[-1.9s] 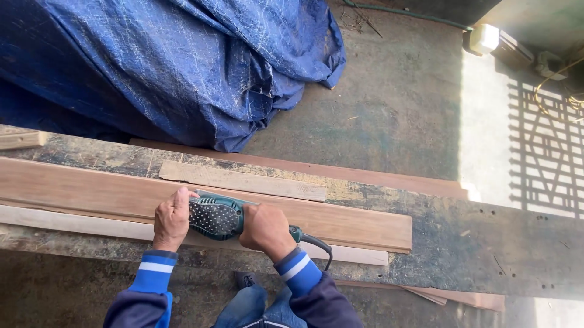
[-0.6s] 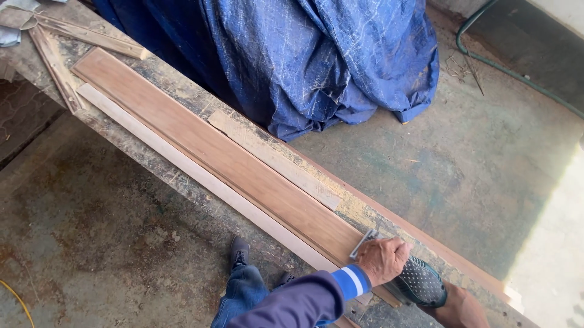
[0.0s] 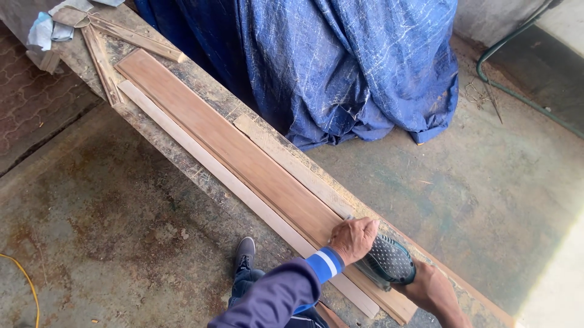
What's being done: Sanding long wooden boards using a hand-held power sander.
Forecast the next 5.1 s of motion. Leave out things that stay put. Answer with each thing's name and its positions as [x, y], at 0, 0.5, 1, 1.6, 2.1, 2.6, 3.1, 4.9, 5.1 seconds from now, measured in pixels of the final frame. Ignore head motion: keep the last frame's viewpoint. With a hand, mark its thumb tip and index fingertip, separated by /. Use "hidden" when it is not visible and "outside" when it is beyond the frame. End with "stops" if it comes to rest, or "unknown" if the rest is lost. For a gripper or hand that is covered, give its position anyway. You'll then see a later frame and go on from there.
teal and black power sander: [383, 259] [437, 301] [417, 275] [341, 206] [265, 148] [219, 121] [272, 158] [369, 254] [338, 228]
left hand: [376, 220]/[371, 231] [436, 264]/[427, 273] [408, 237]/[401, 250] [324, 162]/[324, 178] [250, 107]/[254, 126] [201, 79]/[208, 96] [258, 116]/[261, 136] [365, 210]/[361, 230] [329, 183]/[327, 199]
right hand: [393, 284]/[406, 274] outside/[449, 311] [424, 295]/[425, 272] [349, 228]/[359, 217] [269, 169]/[283, 162] [221, 140]/[237, 133] [274, 180]/[287, 171] unknown

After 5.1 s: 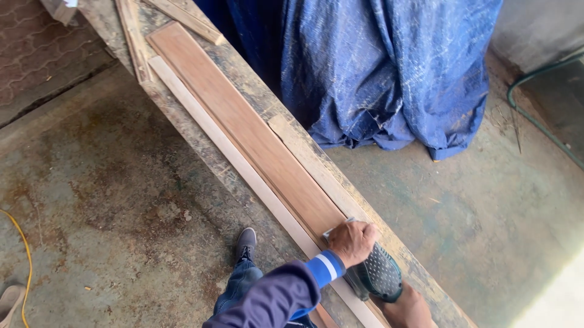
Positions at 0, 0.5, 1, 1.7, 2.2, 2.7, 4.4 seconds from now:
teal and black power sander: [374, 270] [293, 183] [257, 148] [352, 262] outside outside hidden
left hand: [373, 224]/[367, 239] [284, 138]/[284, 154] [245, 101]/[248, 122] [354, 219]/[349, 226] [429, 309]/[417, 319] [398, 285]/[386, 302] unknown
right hand: [373, 295]/[390, 284] [291, 207]/[309, 200] [258, 174]/[276, 167] [350, 286]/[367, 278] unknown

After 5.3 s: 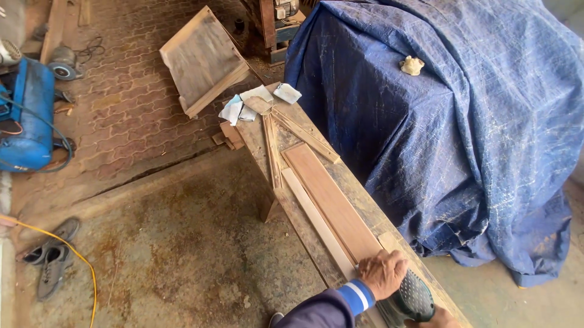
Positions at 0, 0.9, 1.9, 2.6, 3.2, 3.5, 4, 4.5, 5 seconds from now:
teal and black power sander: [408, 295] [326, 184] [280, 142] [347, 235] [314, 196] [292, 159] [303, 182] [310, 196] [284, 162]
left hand: [408, 259]/[401, 259] [321, 152]/[319, 161] [283, 118]/[276, 130] [346, 183]/[336, 199] [317, 160]/[311, 175] [294, 131]/[289, 147] [302, 148]/[296, 164] [312, 163]/[307, 177] [287, 135]/[288, 149]
right hand: [406, 317]/[413, 298] [328, 204]/[339, 199] [282, 155]/[294, 153] [345, 265]/[357, 256] [311, 216]/[327, 213] [290, 170]/[305, 167] [299, 196]/[316, 197] [308, 214]/[324, 211] [289, 183]/[295, 181]

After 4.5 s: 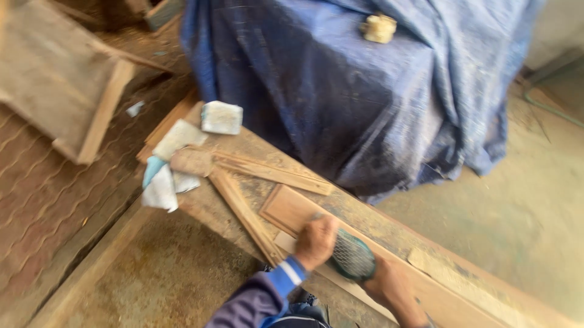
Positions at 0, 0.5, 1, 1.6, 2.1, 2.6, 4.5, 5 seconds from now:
teal and black power sander: [349, 255] [299, 230] [372, 280] outside outside [417, 281] outside outside
left hand: [334, 218]/[332, 232] [282, 192]/[288, 205] [356, 240]/[359, 249] [532, 326]/outside [526, 313]/[512, 324] [403, 242]/[397, 255] outside [471, 296]/[464, 307]
right hand: [355, 276]/[365, 258] [322, 259]/[325, 249] [396, 309]/[394, 292] outside outside [427, 306]/[433, 287] unknown

